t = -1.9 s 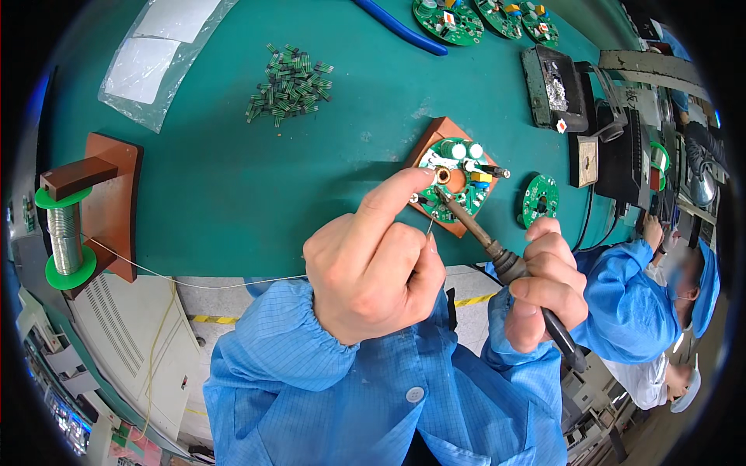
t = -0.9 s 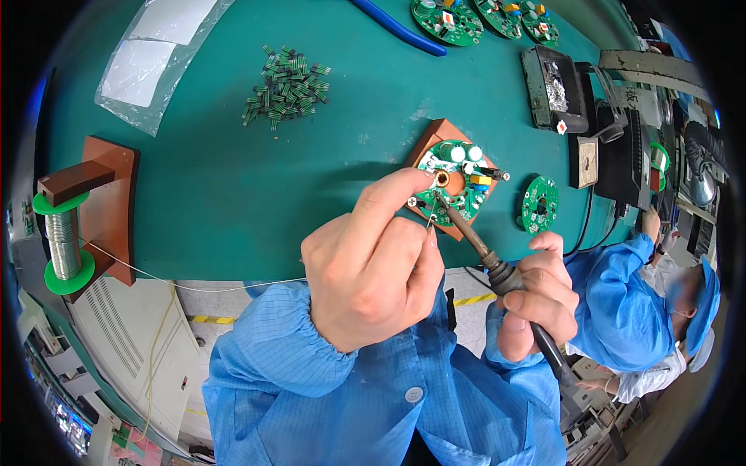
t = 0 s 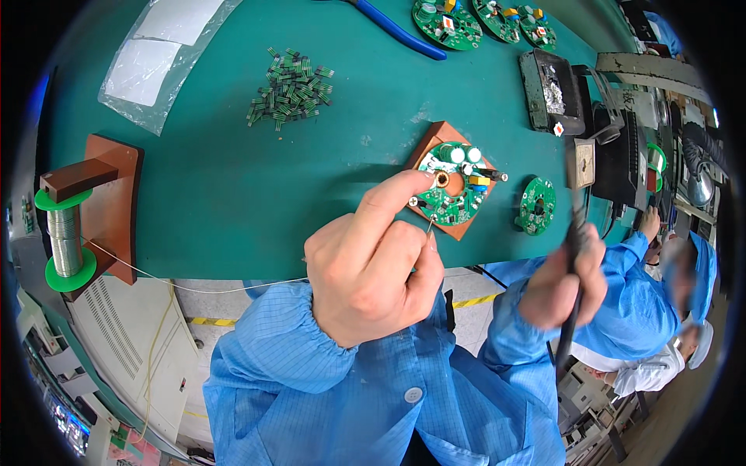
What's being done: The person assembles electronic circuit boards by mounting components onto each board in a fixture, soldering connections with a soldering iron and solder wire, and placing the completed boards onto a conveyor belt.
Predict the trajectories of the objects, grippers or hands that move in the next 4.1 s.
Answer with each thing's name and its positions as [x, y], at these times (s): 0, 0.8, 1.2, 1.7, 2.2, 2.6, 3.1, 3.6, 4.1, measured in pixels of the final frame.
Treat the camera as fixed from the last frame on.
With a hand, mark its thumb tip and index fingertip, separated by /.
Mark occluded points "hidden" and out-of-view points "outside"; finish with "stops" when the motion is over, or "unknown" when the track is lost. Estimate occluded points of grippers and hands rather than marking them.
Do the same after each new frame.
soldering iron: [576, 239] [498, 272] [496, 275] [594, 210] [627, 214] [597, 158] [616, 150] stops
solder wire: [239, 289] [245, 287] [248, 289] [242, 291] [243, 428] [191, 405] [161, 389] stops
left hand: [416, 233]/[402, 247] [413, 234]/[402, 244] [414, 234]/[403, 246] [417, 234]/[406, 248] [417, 215]/[416, 215] [385, 223]/[360, 251] [422, 197]/[389, 173] [409, 200]/[399, 189] [402, 215]/[395, 201]
right hand: [561, 273]/[570, 252] [501, 301]/[505, 290] [496, 307]/[498, 293] [571, 236]/[585, 204] [630, 203]/[624, 194] [593, 131]/[583, 117] [505, 177]/[507, 154] [485, 148]/[482, 138] [465, 156]/[456, 140]

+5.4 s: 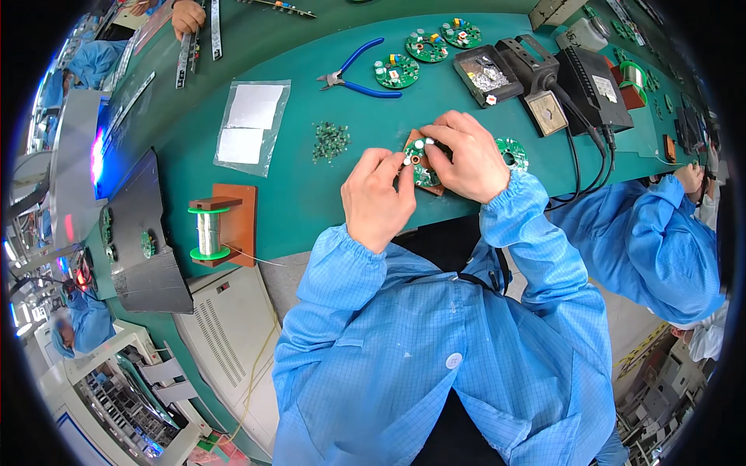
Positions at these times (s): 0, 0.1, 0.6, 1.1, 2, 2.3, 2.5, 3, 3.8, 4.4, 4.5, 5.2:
round green circuit board: [427, 162] [428, 161] [430, 165] [455, 205] [452, 214] [465, 215] [464, 215] [447, 217] [441, 231] [340, 94] [326, 80] [484, 158]
left hand: [406, 167]/[402, 156] [406, 165]/[403, 157] [402, 168]/[398, 156] [398, 209]/[398, 183] [418, 229]/[394, 215] [443, 254]/[400, 218] [430, 258]/[389, 204] [436, 266]/[429, 243] [458, 276]/[437, 259] [319, 120]/[331, 122] [304, 105]/[314, 106] [422, 181]/[431, 168]
right hand: [433, 147]/[427, 134] [434, 147]/[430, 135] [438, 146]/[435, 134] [466, 175]/[464, 155] [469, 210]/[481, 199] [465, 222]/[498, 234] [461, 230]/[494, 241] [448, 226]/[486, 220] [438, 245]/[476, 219] [476, 173]/[491, 154] [484, 171]/[500, 150] [485, 180]/[480, 162]

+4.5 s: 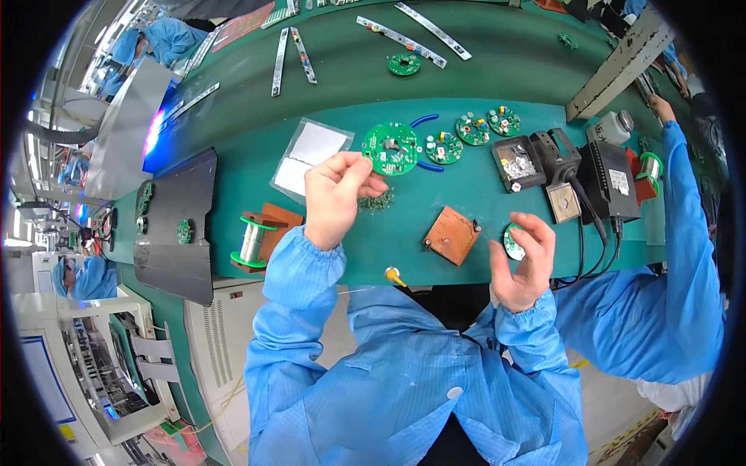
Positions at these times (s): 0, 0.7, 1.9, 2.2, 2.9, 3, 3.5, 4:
round green circuit board: [390, 148] [491, 233] [247, 169] [242, 172] [277, 179] stops
round green circuit board: [515, 241] [515, 241] [525, 240] [521, 233] [453, 257] [452, 259] [452, 273] [453, 274]
left hand: [366, 160]/[373, 163] [445, 244]/[455, 235] [231, 170]/[240, 167] [229, 170]/[231, 176] [433, 270]/[452, 255] [428, 268]/[452, 256] [422, 279]/[457, 272] [423, 287]/[457, 277]
right hand: [498, 244]/[512, 229] [496, 252]/[494, 236] [514, 253]/[530, 214] [505, 248]/[528, 203] [430, 296]/[469, 205] [431, 305]/[473, 206] [476, 314]/[468, 209] [482, 313]/[461, 212]

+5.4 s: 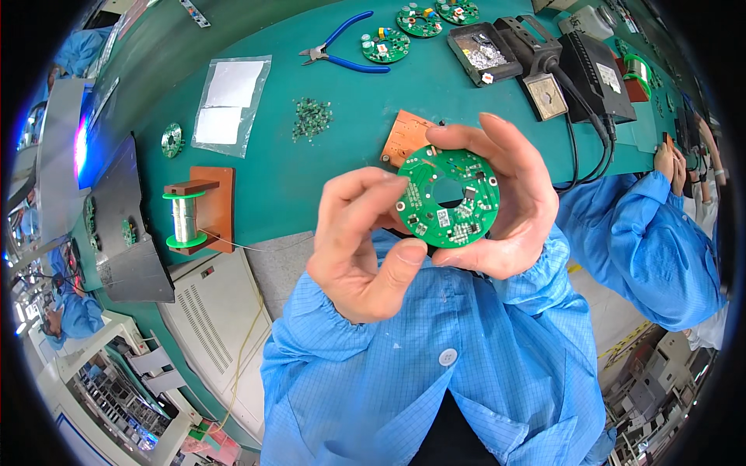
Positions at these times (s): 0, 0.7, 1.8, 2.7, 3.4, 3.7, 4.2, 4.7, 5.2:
round green circuit board: [448, 196] [445, 183] [440, 185] [444, 190] [452, 190] [451, 173] [446, 152] [437, 134] [438, 133]
square brown board fixture: [409, 139] [409, 139] [409, 139] [409, 139] [409, 139] [409, 139] [409, 139] [418, 143] [425, 148]
left hand: [422, 245]/[385, 165] [428, 217]/[419, 190] [429, 216]/[408, 186] [444, 224]/[411, 191] [428, 240]/[400, 178] [426, 203]/[428, 183] [422, 193]/[408, 174] [415, 169]/[402, 150] [422, 164]/[406, 146]
right hand: [435, 278]/[478, 107] [453, 217]/[454, 115] [473, 219]/[445, 115] [522, 184]/[444, 117] [496, 230]/[457, 118] [469, 200]/[464, 124] [440, 182]/[459, 112] [437, 169]/[438, 103] [442, 166]/[433, 104]

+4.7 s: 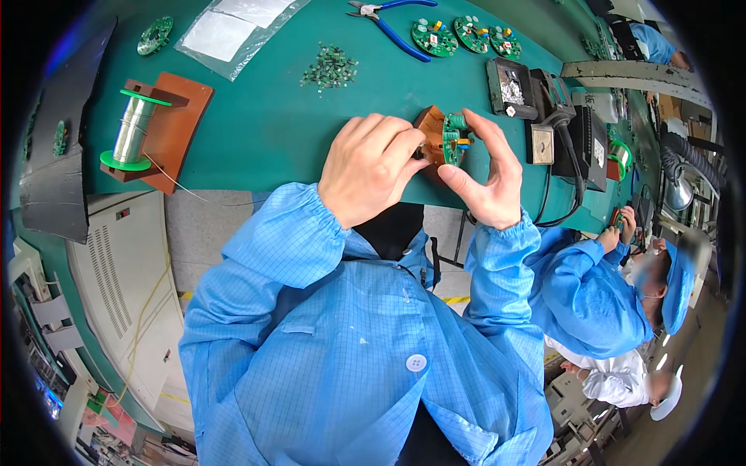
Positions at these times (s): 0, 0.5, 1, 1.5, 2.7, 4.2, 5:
round green circuit board: [453, 140] [453, 139] [446, 143] [434, 151] [425, 150] [419, 144] [433, 147]
left hand: [416, 163]/[417, 141] [430, 161]/[428, 138] [429, 167]/[422, 146] [398, 178]/[408, 151] [387, 174]/[407, 164] [390, 153]/[398, 144] [430, 167]/[433, 115]
right hand: [440, 171]/[466, 113] [445, 170]/[458, 111] [441, 177]/[448, 112] [440, 177]/[460, 123] [442, 159]/[445, 140] [413, 185]/[462, 126] [456, 145]/[457, 138]

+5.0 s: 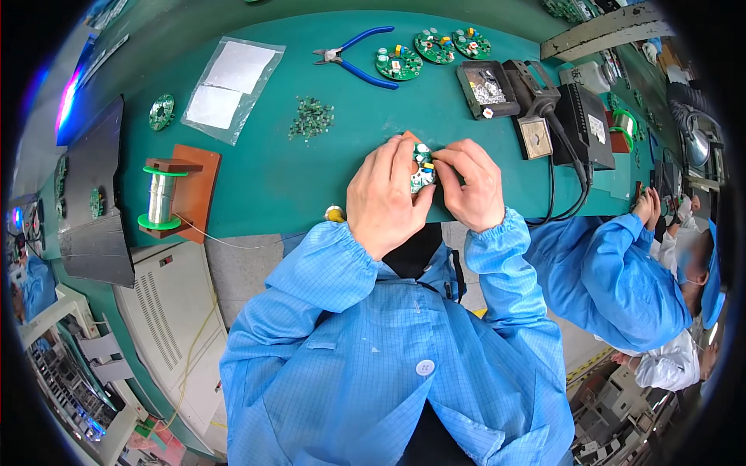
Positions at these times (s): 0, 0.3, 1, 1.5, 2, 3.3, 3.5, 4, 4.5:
soldering iron: [552, 120] [552, 120] [552, 120] [552, 120] [575, 173] [491, 160] [462, 176] [432, 194] [427, 190]
solder wire: [227, 243] [227, 243] [260, 244] [277, 244] [270, 255] [275, 214] [276, 218] stops
left hand: [424, 187]/[412, 139] [422, 189]/[410, 145] [347, 221]/[347, 214] [380, 245]/[372, 245] [434, 254]/[435, 248] [408, 228]/[408, 229] [393, 211]/[388, 213] [392, 207]/[386, 210] [394, 204]/[388, 208]
right hand: [444, 161]/[442, 154] [439, 171]/[443, 136] [427, 188]/[422, 162] [549, 146]/[546, 131] [578, 158]/[571, 149] [486, 209]/[513, 183] [505, 247]/[500, 209] [468, 236]/[469, 219] [464, 229]/[465, 215]

